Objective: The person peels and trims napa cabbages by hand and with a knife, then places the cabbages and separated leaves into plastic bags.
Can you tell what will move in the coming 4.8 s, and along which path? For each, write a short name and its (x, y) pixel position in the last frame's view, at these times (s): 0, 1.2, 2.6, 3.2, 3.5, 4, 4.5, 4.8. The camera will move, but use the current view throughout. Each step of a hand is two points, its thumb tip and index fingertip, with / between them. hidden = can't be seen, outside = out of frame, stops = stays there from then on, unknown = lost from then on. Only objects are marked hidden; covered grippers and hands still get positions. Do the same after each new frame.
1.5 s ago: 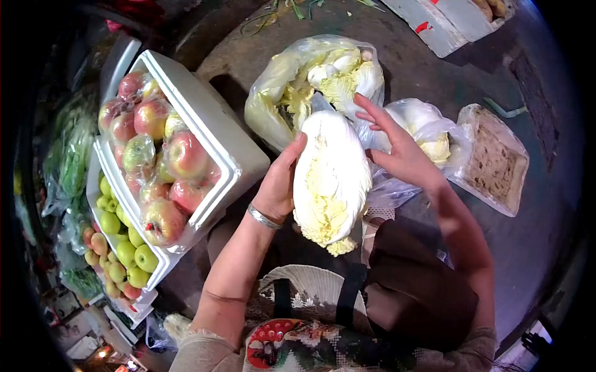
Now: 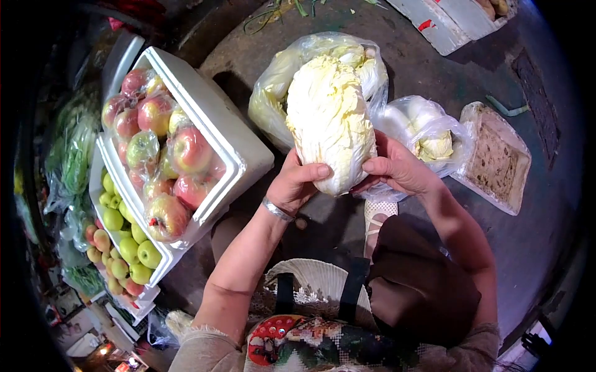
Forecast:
pale napa cabbage: (330, 124) (310, 109) (289, 104) (343, 114) (327, 125) (322, 121) (313, 119) (341, 121)
blemished white cabbage leaf: hidden hidden (348, 181) (302, 233) stops
yellow-tipped cabbage leaf: hidden hidden hidden hidden hidden (386, 98) (324, 218) (324, 218)
left hand: (329, 168)/(334, 129) (287, 144)/(309, 117) (273, 118)/(291, 102) (330, 145)/(316, 119) (333, 145)/(339, 127) (326, 135)/(322, 121) (304, 135)/(322, 119) (334, 140)/(326, 122)
right hand: (365, 164)/(347, 139) (347, 175)/(347, 149) (338, 204)/(334, 186) (357, 150)/(362, 111) (359, 139)/(352, 127) (367, 136)/(366, 120) (359, 155)/(350, 143) (367, 144)/(360, 121)

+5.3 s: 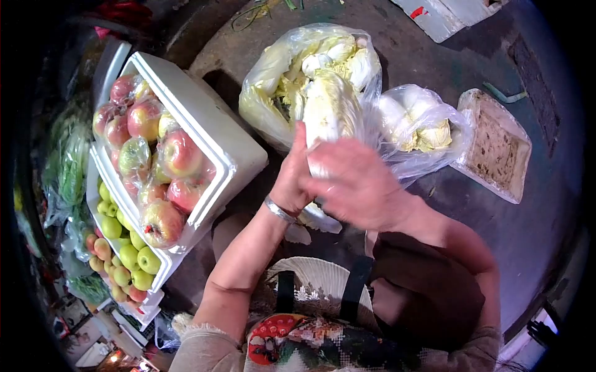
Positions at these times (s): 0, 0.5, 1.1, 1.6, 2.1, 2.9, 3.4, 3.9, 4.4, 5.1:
pale napa cabbage: (331, 119) (344, 146) (338, 139) (327, 129) (319, 124) (323, 123) (328, 129) (342, 141) (330, 128) (328, 130)
left hand: (292, 122)/(335, 121) (314, 129)/(351, 129) (321, 130)/(345, 133) (311, 121)/(336, 123) (293, 115)/(323, 113) (304, 119)/(329, 116) (302, 120)/(334, 122) (317, 125)/(349, 133) (300, 120)/(332, 123) (291, 115)/(331, 118)
right hand: (329, 199)/(309, 182) (405, 79)/(398, 74) (345, 160)/(345, 146) (340, 159)/(339, 140) (333, 212)/(337, 199) (340, 185)/(338, 175) (353, 170)/(339, 158) (354, 150)/(342, 137) (342, 202)/(325, 182) (331, 191)/(322, 153)

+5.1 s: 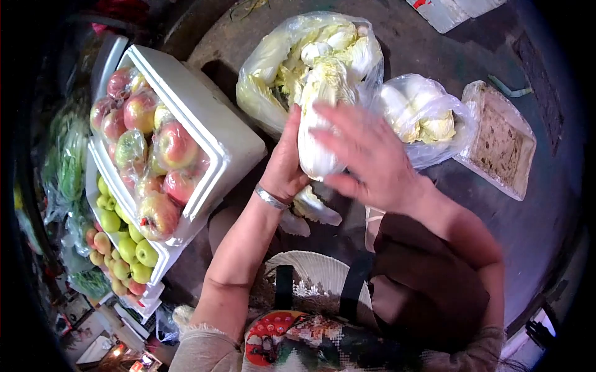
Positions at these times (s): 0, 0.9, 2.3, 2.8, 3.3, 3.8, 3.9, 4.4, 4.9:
left hand: (287, 103)/(329, 107) (288, 105)/(331, 105) (299, 105)/(334, 111) (304, 104)/(335, 107) (306, 105)/(336, 109) (310, 109)/(337, 112) (308, 109)/(337, 112) (309, 109)/(337, 111) (302, 102)/(332, 104)
right hand: (327, 182)/(317, 142) (345, 160)/(331, 139) (335, 183)/(315, 165) (347, 162)/(328, 137) (350, 159)/(333, 136) (343, 165)/(331, 145) (345, 167)/(331, 145) (347, 163)/(333, 141) (340, 184)/(325, 166)

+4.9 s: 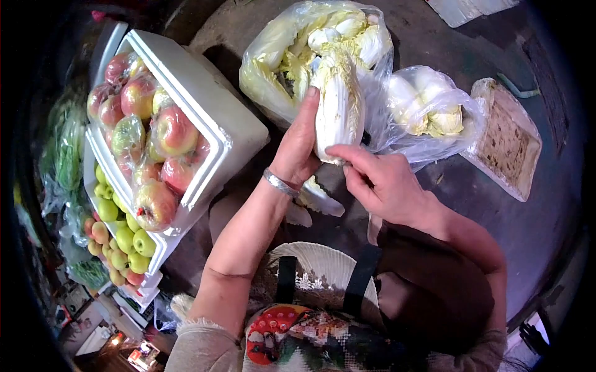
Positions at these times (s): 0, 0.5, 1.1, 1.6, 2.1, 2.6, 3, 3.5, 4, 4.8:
pale napa cabbage: (338, 107) (331, 108) (337, 91) (333, 89) (347, 79) (341, 81) (324, 88) (303, 102) (342, 134) (381, 125)
left hand: (310, 86)/(342, 91) (306, 90)/(337, 94) (333, 108)/(325, 81) (331, 114)/(338, 93) (323, 98)/(319, 84) (345, 114)/(328, 83) (336, 116)/(340, 93) (246, 87)/(331, 71) (301, 94)/(352, 102) (378, 161)/(356, 97)
right hand: (348, 175)/(334, 155) (352, 184)/(337, 169) (360, 138)/(363, 96) (350, 149)/(361, 131) (360, 127)/(369, 121) (374, 108)/(377, 100) (347, 152)/(352, 147) (356, 190)/(359, 181) (376, 155)/(336, 114) (390, 122)/(381, 107)

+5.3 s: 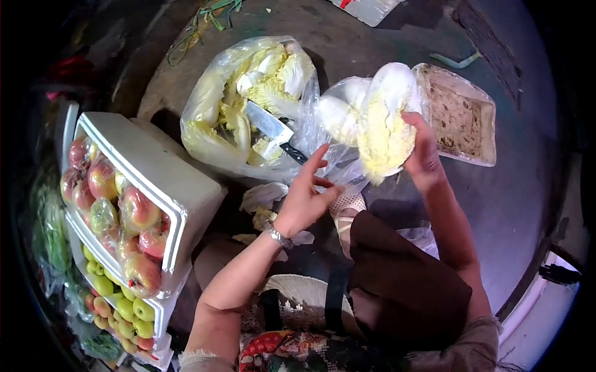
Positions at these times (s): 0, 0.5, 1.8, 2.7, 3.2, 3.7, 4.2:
pale napa cabbage: (388, 121) (386, 154) (300, 175) stops
napa cabbage with brown stem end: (284, 84) (284, 84) (277, 85) (266, 100) (236, 114) (248, 107) (263, 104)
small clear plastic bag of cabbages: (345, 121) (356, 122) (304, 140) stops
left hand: (342, 195)/(328, 147) (315, 136)/(313, 132) (313, 172)/(308, 151) (235, 141)/(250, 137) (227, 147)/(233, 121) (249, 169)/(233, 117) (259, 164)/(234, 118)
right hand: (403, 113)/(377, 107) (390, 157)/(379, 141) (298, 81)/(286, 75) (285, 112)/(261, 81) (262, 128)/(262, 100) (272, 109)/(259, 108) (268, 133)/(271, 103)

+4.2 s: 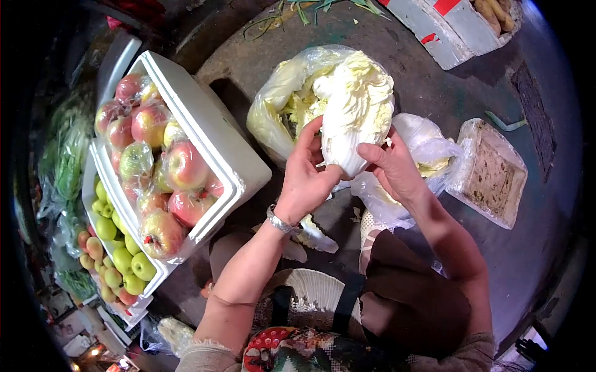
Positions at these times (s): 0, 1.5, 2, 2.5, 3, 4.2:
napa cabbage with brown stem end: (357, 113) (374, 128) (390, 145) (333, 130) (329, 138) (317, 133)
curved outer cabbage leaf: hidden (330, 138) (316, 102) hidden hidden hidden
broad white cabbage leaf: hidden hidden hidden hidden (348, 135) (379, 134)
left hand: (341, 167)/(327, 116) (325, 155)/(333, 125) (297, 136)/(302, 128) (315, 134)/(328, 120) (311, 137)/(327, 129) (301, 127)/(322, 125)
right hand: (364, 143)/(363, 115) (364, 157)/(373, 118) (407, 146)/(384, 132) (353, 157)/(355, 119) (351, 149)/(354, 134) (363, 172)/(362, 145)

